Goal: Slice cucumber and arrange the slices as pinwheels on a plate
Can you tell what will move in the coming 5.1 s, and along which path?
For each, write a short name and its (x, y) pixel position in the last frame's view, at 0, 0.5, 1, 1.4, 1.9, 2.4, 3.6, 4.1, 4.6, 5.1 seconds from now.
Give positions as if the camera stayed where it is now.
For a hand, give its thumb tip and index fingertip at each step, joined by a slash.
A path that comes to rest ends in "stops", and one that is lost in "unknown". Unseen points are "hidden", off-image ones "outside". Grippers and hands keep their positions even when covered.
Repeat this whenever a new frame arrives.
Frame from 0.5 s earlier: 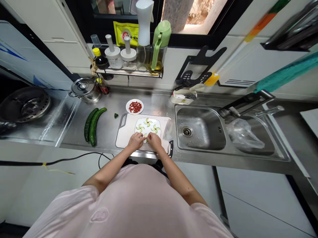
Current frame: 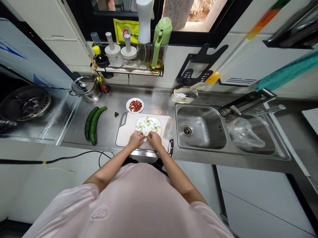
left hand: (142, 138)/(146, 137) (140, 133)/(143, 131) (134, 121)/(136, 118) (129, 112)/(131, 111) (132, 110)/(133, 110) (133, 109)/(133, 109) (133, 109)/(132, 109) (134, 110)/(132, 108) (133, 106)/(133, 107) (139, 104)/(137, 105)
right hand: (149, 136)/(149, 137) (152, 134)/(152, 135) (158, 134)/(158, 136) (160, 133)/(160, 134) (161, 133)/(161, 133) (161, 133)/(161, 133) (162, 134)/(162, 134) (162, 133)/(161, 134) (161, 132)/(160, 133) (157, 128)/(156, 129)

